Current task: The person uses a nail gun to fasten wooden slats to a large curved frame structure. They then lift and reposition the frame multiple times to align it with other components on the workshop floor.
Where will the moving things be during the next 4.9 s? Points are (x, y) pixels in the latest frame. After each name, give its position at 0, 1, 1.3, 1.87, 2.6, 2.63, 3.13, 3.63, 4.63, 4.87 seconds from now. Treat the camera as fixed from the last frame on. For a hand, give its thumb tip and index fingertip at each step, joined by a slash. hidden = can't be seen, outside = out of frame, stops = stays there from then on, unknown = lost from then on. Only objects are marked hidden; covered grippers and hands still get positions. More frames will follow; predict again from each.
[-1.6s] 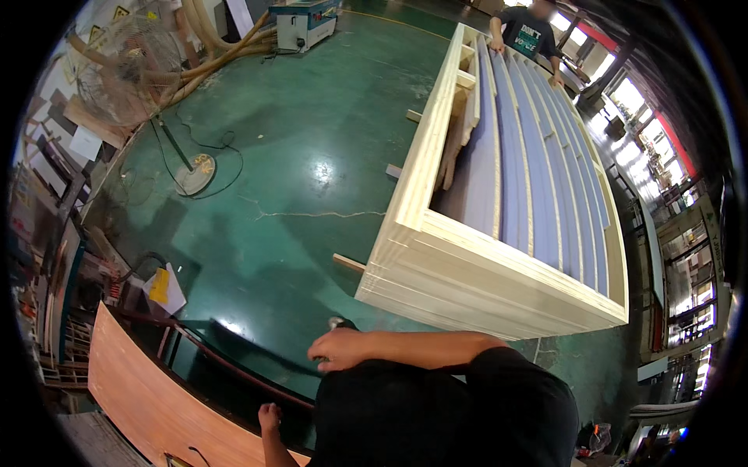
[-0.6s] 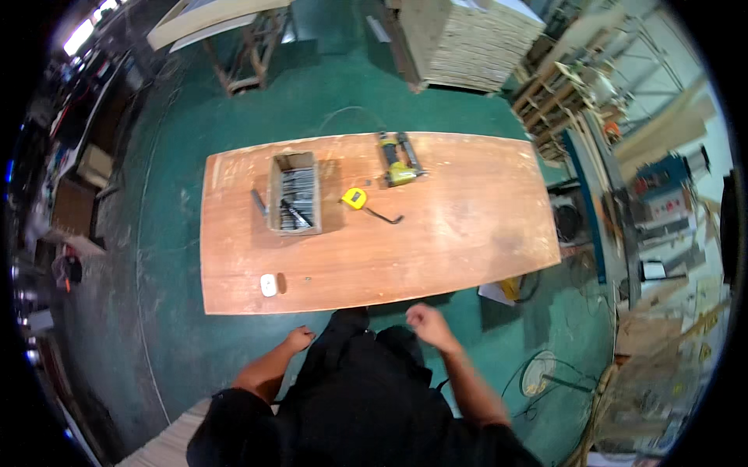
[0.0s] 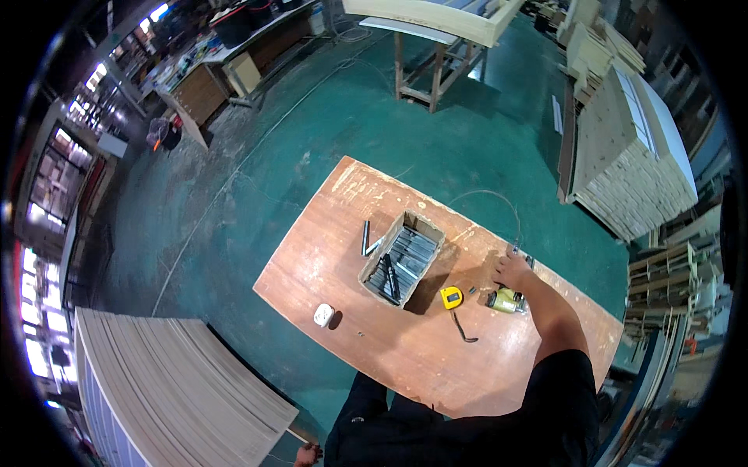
yellow pneumatic nail gun: (508, 297) outside outside outside hidden hidden hidden hidden hidden hidden
left hand: (323, 441)/(323, 440) outside outside outside unknown
right hand: (504, 280)/(500, 278) (206, 455)/(204, 459) outside outside unknown

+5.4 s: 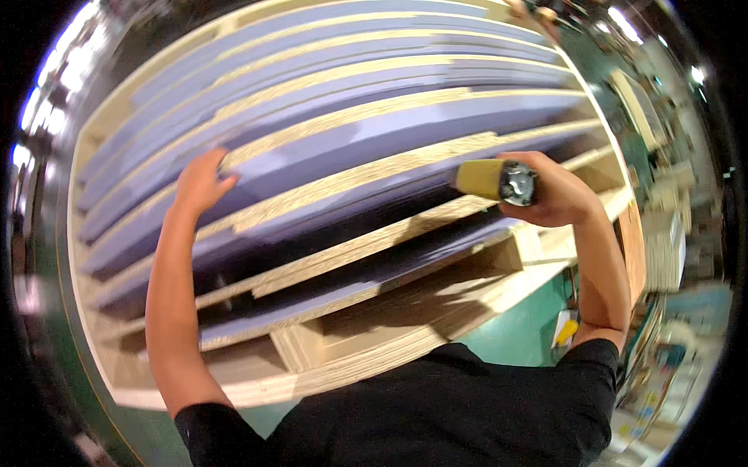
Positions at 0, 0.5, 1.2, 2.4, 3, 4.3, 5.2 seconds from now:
yellow pneumatic nail gun: (497, 181) (579, 294) (517, 318) (588, 264) (593, 187) (556, 115) (534, 11)
left hand: (234, 176)/(225, 152) (224, 172)/(218, 143) (471, 320)/(486, 297) (548, 255)/(542, 251) (555, 222)/(553, 224) (598, 254)/(590, 250) (529, 28)/(513, 10)
right hand: (507, 208)/(500, 173) (568, 316)/(585, 280) (513, 326)/(514, 321) (586, 268)/(587, 267) (593, 194)/(591, 189) (559, 119)/(555, 118) (542, 18)/(534, 14)

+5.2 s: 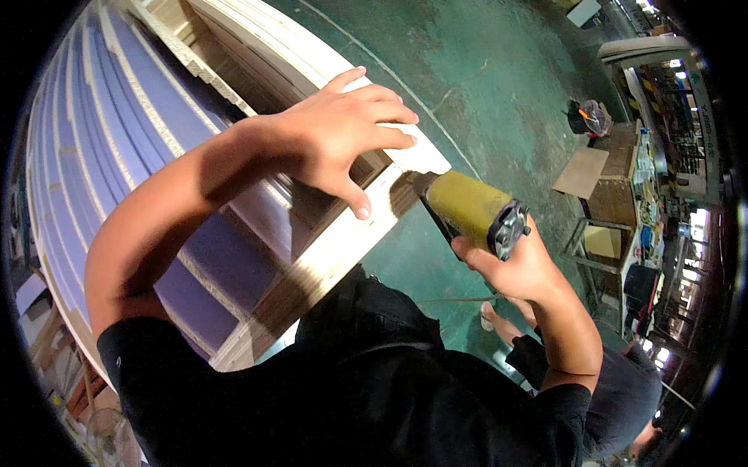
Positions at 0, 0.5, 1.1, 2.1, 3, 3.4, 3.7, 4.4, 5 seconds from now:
yellow pneumatic nail gun: (470, 210) (454, 179) (454, 180) (467, 191) (466, 196) (464, 205) (495, 270) (399, 441) outside
left hand: (356, 210)/(407, 136) (365, 202)/(412, 137) (369, 200)/(410, 135) (378, 195)/(411, 134) (365, 198)/(408, 131) (362, 200)/(409, 130) (354, 193)/(412, 129) (451, 314)/(453, 302) (488, 322)/(476, 322)
right hand: (457, 248)/(455, 214) (454, 228)/(455, 201) (457, 231)/(460, 199) (463, 242)/(471, 203) (464, 240)/(467, 208) (464, 247)/(465, 216) (464, 290)/(473, 262) (383, 423)/(384, 433) outside

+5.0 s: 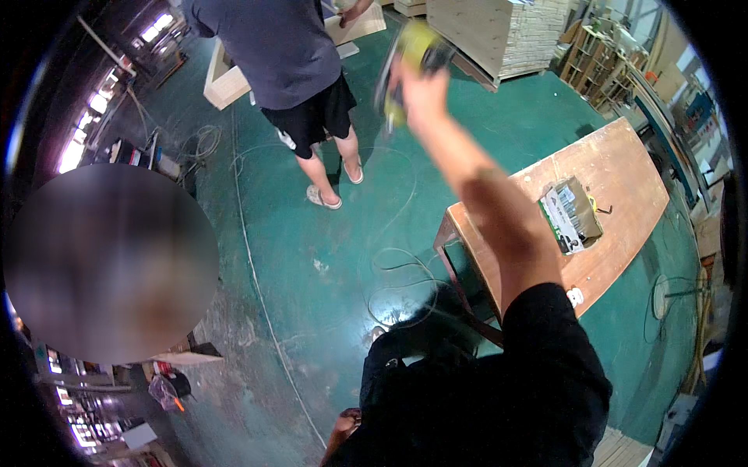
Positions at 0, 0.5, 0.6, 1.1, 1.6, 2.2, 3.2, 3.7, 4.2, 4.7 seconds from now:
yellow pneumatic nail gun: (417, 54) (629, 90) (640, 96) (603, 185) (602, 175) hidden hidden hidden hidden hidden
left hand: (344, 421)/(355, 409) (342, 331)/(346, 333) (347, 325)/(347, 327) (335, 322)/(331, 324) (331, 300)/(333, 301) (228, 239)/(233, 244) (168, 170)/(170, 172) (174, 135)/(176, 137) (187, 95)/(189, 97) (203, 57)/(203, 59)
right hand: (401, 69)/(412, 67) (649, 59)/(645, 49) (636, 93)/(644, 101) (615, 189)/(607, 189) (548, 144)/(546, 145) (265, 223)/(269, 224) (157, 107)/(159, 108) (152, 71)/(153, 72) (192, 45)/(194, 46) (192, 9)/(192, 8)

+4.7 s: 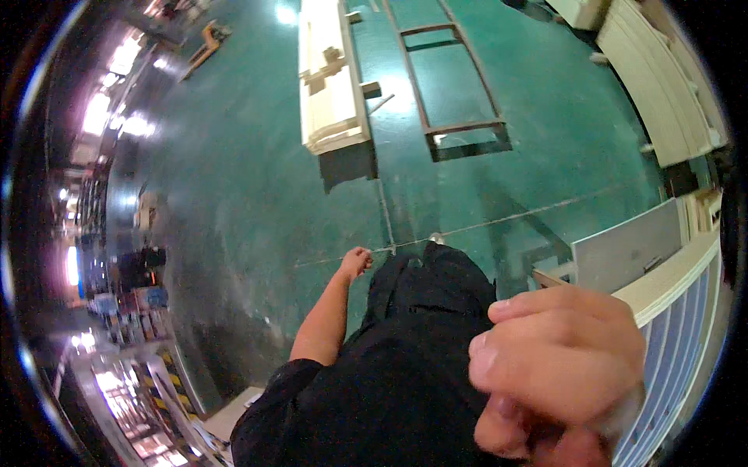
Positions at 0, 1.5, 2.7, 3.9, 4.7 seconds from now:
wooden frame with purple slats: (676, 350) hidden (637, 453) outside hidden
left hand: (366, 250)/(366, 255) (676, 239)/(689, 247) (667, 287)/(682, 295) outside outside
right hand: (461, 367)/(467, 348) (570, 307)/(559, 344) (482, 377)/(456, 413) outside outside

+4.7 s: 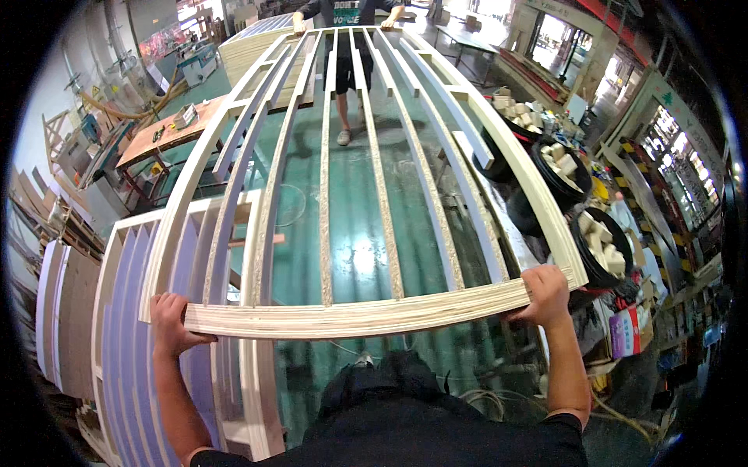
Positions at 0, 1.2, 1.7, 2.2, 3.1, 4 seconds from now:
wooden frame with purple slats: (351, 158) (323, 30) (315, 24) (299, 19) (282, 18) (259, 25)
left hand: (220, 339)/(186, 314) (260, 81)/(249, 70) (268, 56)/(259, 49) (265, 44)/(257, 40) (260, 39)/(253, 36) (230, 49)/(225, 47)
right hand: (500, 317)/(530, 283) (388, 64)/(402, 55) (366, 44)/(378, 37) (345, 34)/(356, 28) (325, 27)/(334, 22) (293, 33)/(301, 27)

